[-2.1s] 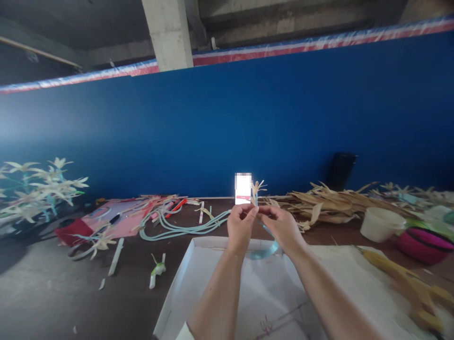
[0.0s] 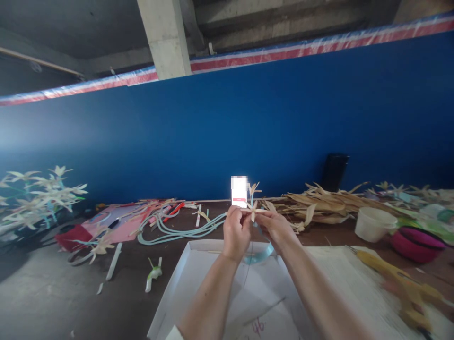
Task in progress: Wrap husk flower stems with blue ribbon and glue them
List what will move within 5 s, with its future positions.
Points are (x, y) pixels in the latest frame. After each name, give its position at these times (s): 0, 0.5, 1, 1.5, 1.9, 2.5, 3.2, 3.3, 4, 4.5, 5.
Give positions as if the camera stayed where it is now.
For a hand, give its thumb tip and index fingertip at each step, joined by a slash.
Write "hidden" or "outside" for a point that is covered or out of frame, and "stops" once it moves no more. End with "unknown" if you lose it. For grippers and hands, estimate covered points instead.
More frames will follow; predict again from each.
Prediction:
left hand: (250, 214)/(253, 215) (243, 213)/(243, 209) (242, 197)/(241, 197) (244, 199)/(241, 199) (242, 199)/(241, 199) (242, 200)/(239, 201) (241, 201)/(240, 204) (240, 201)/(239, 204) (242, 200)/(236, 206) (238, 201)/(237, 205) (249, 205)/(247, 208)

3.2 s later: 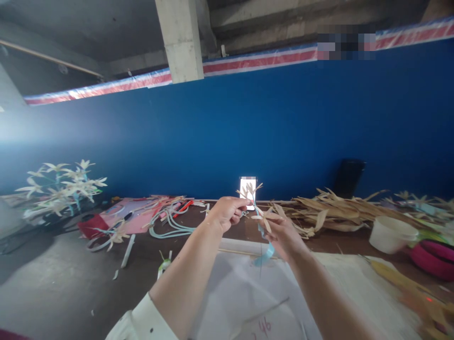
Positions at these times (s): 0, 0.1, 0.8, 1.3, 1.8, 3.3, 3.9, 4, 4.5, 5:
husk flower sprig with blue ribbon: (258, 213) (258, 214) (258, 216) (257, 216) (266, 216) (273, 216) (271, 216) (271, 216) (273, 213) (280, 214)
left hand: (252, 201)/(251, 204) (251, 201)/(250, 204) (253, 201)/(247, 206) (250, 201)/(248, 206) (260, 205)/(258, 208) (270, 208)/(269, 212) (267, 210)/(267, 216) (267, 211)/(266, 216) (260, 216)/(260, 215) (276, 244)/(277, 246)
right hand: (260, 219)/(256, 221) (260, 219)/(256, 221) (263, 219)/(256, 216) (266, 214)/(257, 213) (266, 214)/(267, 218) (273, 214)/(270, 215) (271, 213)/(267, 216) (271, 214)/(267, 216) (273, 211)/(272, 210) (282, 206)/(278, 204)

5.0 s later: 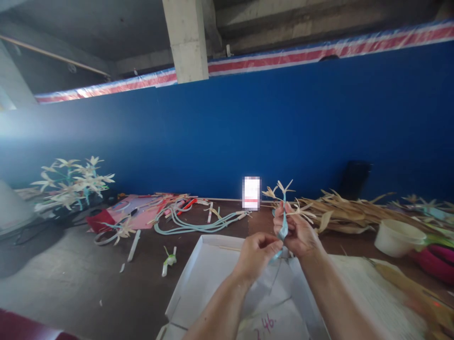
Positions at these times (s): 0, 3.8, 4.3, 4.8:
husk flower sprig with blue ribbon: (284, 213) (164, 202) (167, 208) (169, 215)
left hand: (281, 242)/(281, 245) (168, 208)/(163, 215) unknown
right hand: (287, 205)/(283, 203) (270, 216)/(269, 214) stops

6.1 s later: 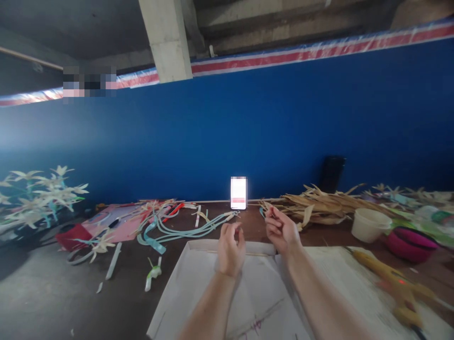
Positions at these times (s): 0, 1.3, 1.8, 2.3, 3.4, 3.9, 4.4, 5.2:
thin dried husk strip: (266, 315) (266, 315) (266, 315) (257, 308) (240, 227) (252, 231) (255, 231) (252, 226)
left hand: (240, 230)/(243, 224) (235, 228)/(238, 225) (238, 229)/(241, 226) (236, 227)/(238, 226) (230, 218)/(231, 220) (254, 235)/(255, 241) (257, 242)/(254, 241) (250, 233)/(250, 239)
right hand: (273, 210)/(273, 207) (292, 196)/(290, 193) (267, 256)/(262, 256) (270, 293)/(269, 301) (249, 234)/(248, 234) (250, 228)/(250, 233) (253, 223)/(256, 228) (252, 228)/(249, 226)

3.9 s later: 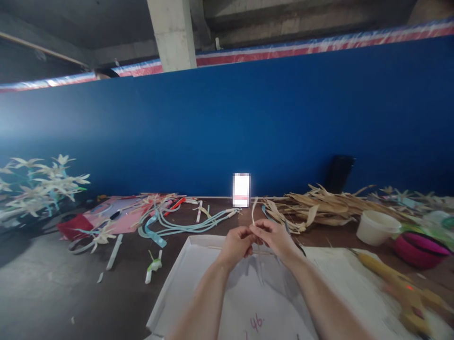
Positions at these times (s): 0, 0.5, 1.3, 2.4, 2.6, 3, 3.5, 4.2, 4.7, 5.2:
thin dried husk strip: (255, 230) (258, 230) (255, 224) (264, 227) (264, 228) (255, 231) (251, 232) (251, 234) (250, 224) (252, 222)
left hand: (258, 234)/(258, 239) (261, 241)/(257, 240) (254, 231)/(253, 237) (258, 253)/(259, 248) (263, 246)/(262, 248) (251, 229)/(251, 234) (250, 233)/(252, 237) (249, 235)/(250, 239) (241, 225)/(240, 228) (238, 222)/(238, 225)
right hand: (253, 226)/(253, 231) (257, 221)/(260, 226) (255, 226)/(253, 224) (267, 219)/(265, 224) (266, 219)/(264, 224) (257, 228)/(254, 229) (255, 230)/(251, 232) (255, 233)/(254, 236) (263, 221)/(263, 223) (270, 218)/(269, 219)

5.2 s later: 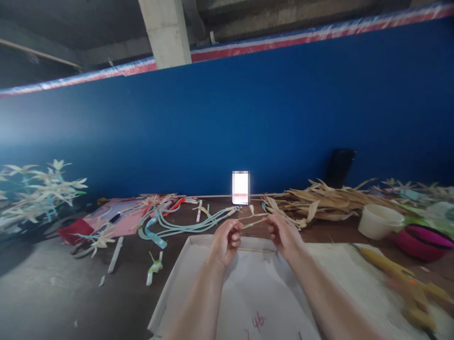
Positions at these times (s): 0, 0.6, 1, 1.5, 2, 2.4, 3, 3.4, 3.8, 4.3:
thin dried husk strip: (251, 221) (234, 217) (234, 214) (241, 223) (245, 220) (246, 220) (249, 222) (257, 222) stops
thin dried husk sliver: hidden (294, 215) (277, 215) (270, 219) (275, 216) (278, 212) hidden hidden hidden hidden
left hand: (237, 221)/(237, 224) (233, 220)/(235, 219) (237, 222)/(239, 221) (242, 226)/(243, 225) (246, 228)/(247, 229) (246, 229)/(248, 230) (250, 232)/(251, 233) (255, 238)/(254, 236) stops
right hand: (270, 216)/(269, 217) (295, 210)/(297, 211) (276, 211)/(280, 211) (263, 218)/(265, 212) (269, 220)/(264, 207) (280, 209)/(277, 212) (255, 224)/(252, 222) (254, 224)/(254, 232) (256, 222)/(256, 230) (257, 220)/(254, 225)

